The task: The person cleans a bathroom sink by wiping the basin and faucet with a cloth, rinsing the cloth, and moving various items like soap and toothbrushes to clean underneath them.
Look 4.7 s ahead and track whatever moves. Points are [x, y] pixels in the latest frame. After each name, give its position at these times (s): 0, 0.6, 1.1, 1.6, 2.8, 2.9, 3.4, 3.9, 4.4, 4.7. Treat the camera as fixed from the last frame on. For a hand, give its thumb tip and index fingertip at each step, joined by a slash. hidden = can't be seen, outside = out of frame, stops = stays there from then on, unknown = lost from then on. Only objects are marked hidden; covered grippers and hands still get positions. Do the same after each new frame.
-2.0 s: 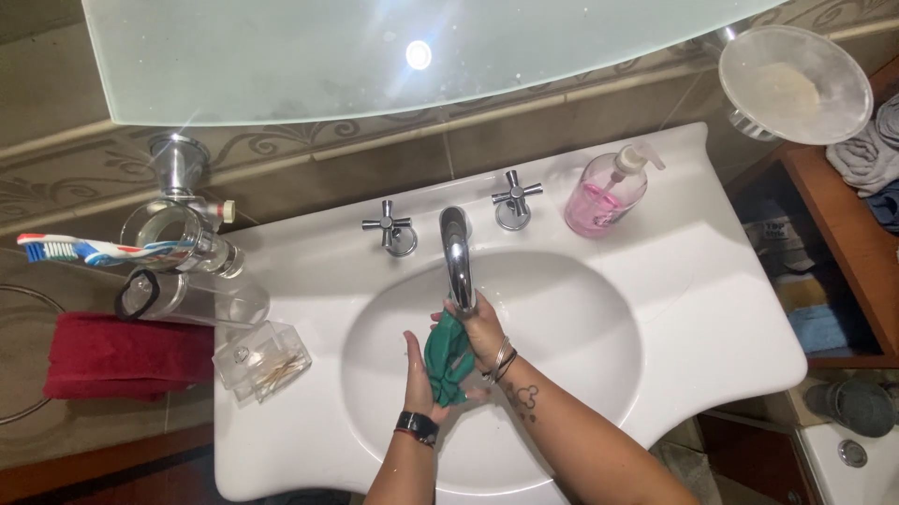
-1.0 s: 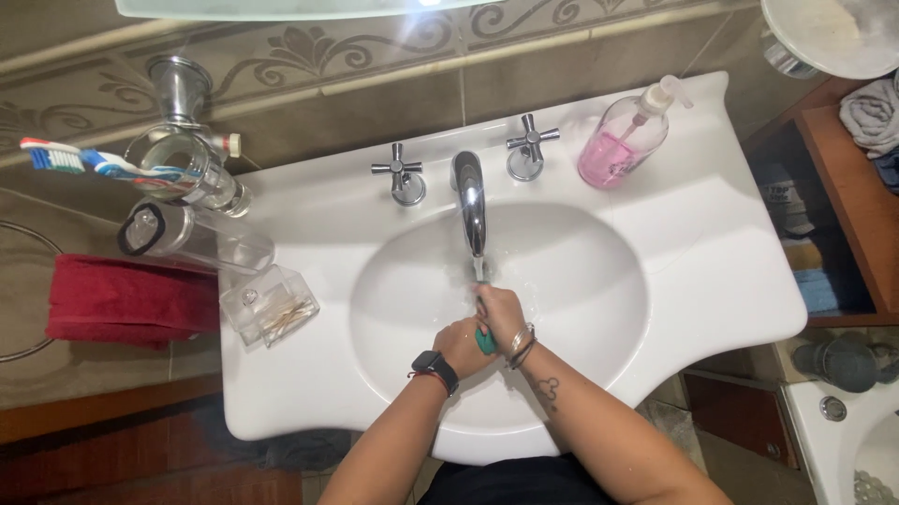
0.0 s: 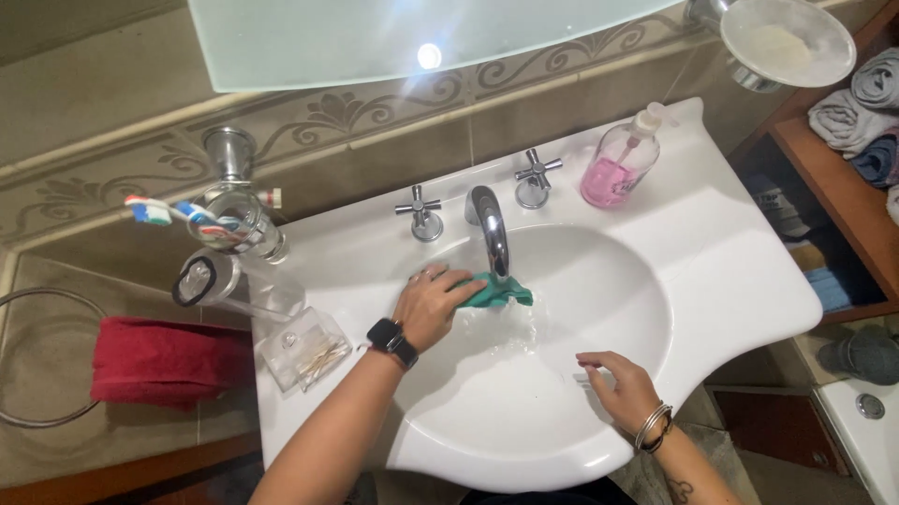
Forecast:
green cloth: [489, 290] [432, 287] [553, 426] [608, 299] [609, 251] [594, 232] [514, 268] [562, 213] [571, 257] [568, 202]
pink liquid soap pump bottle: [621, 163] [621, 163] [621, 163] [621, 163] [621, 163] [621, 163] [621, 163] [621, 163] [635, 162] [684, 150]
left hand: [445, 294]/[481, 283] [432, 314]/[437, 303] [534, 460]/[543, 432] [617, 308]/[604, 289] [626, 267]/[608, 223] [611, 261]/[592, 221] [530, 271]/[501, 243] [590, 245]/[572, 204] [571, 290]/[572, 247] [613, 220]/[602, 179]
right hand: [589, 369]/[578, 358] [588, 380]/[581, 373] [684, 359]/[673, 347] [763, 348]/[745, 341] [733, 358]/[721, 352] [738, 360]/[726, 353] [735, 360]/[724, 353] [622, 212]/[666, 162] [605, 200]/[645, 135] [632, 191]/[692, 103]

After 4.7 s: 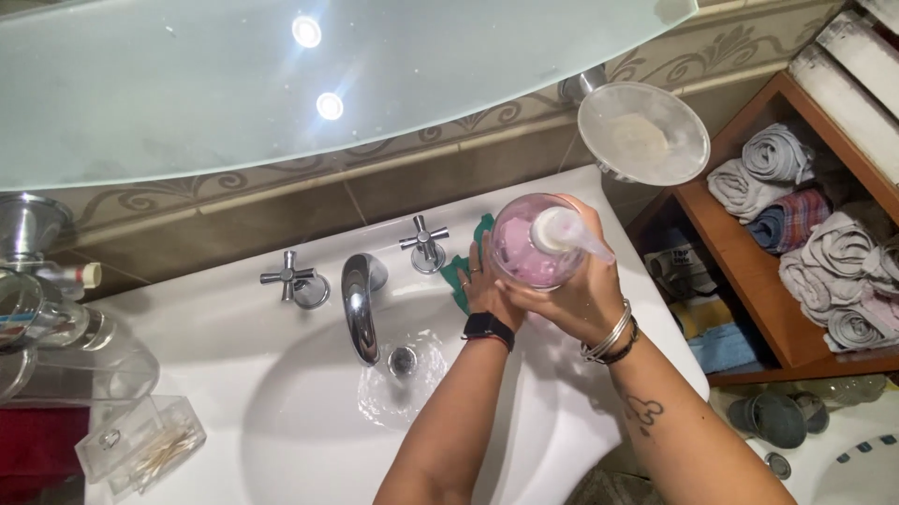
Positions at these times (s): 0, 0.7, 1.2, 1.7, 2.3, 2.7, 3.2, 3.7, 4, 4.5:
green cloth: [468, 267] [443, 436] [359, 372] [447, 337] [328, 385] [459, 337] [476, 401] [520, 307] [458, 407] [510, 418]
pink liquid soap pump bottle: [541, 244] [529, 247] [513, 244] [510, 252] [510, 252] [510, 252] [510, 252] [510, 252] [510, 252] [503, 246]
left hand: [512, 287]/[502, 244] [445, 436]/[450, 442] [339, 355]/[326, 358] [470, 339]/[457, 329] [360, 384]/[354, 361] [448, 328]/[447, 313] [501, 413]/[512, 407] [526, 318]/[534, 285] [435, 381]/[441, 349] [485, 446]/[517, 422]
right hand: [494, 282]/[552, 193] [499, 270]/[544, 222] [488, 276]/[543, 222] [548, 388]/[576, 345] [550, 382]/[572, 344] [554, 380]/[571, 344] [562, 391]/[570, 345] [563, 387]/[571, 344] [551, 363]/[575, 323] [479, 281]/[511, 225]

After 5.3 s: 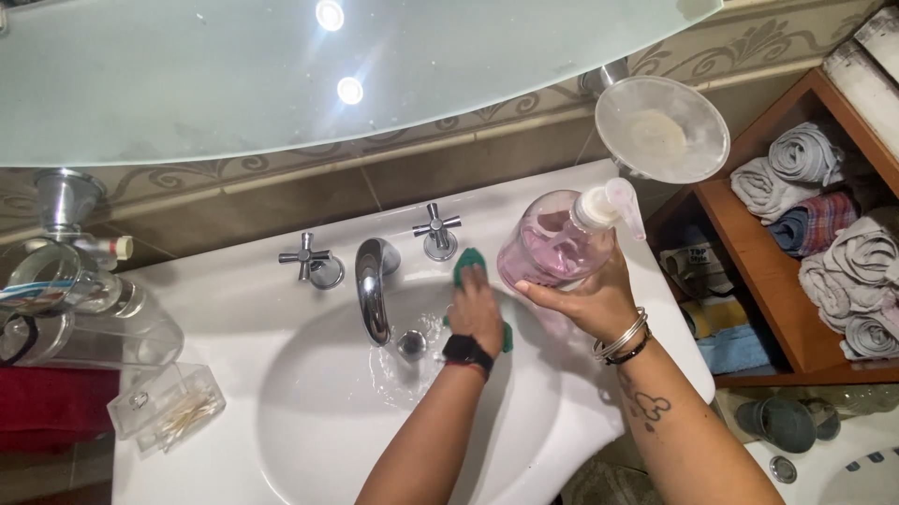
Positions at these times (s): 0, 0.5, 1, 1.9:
green cloth: [476, 288] [450, 412] [450, 412] [435, 379]
pink liquid soap pump bottle: [560, 240] [490, 306] [517, 306] [648, 350]
left hand: [487, 298]/[478, 271] [492, 354]/[441, 297] [410, 313]/[424, 316] [441, 377]/[432, 363]
right hand: [513, 288]/[560, 214] [465, 342]/[494, 259] [486, 329]/[539, 261] [600, 382]/[635, 330]

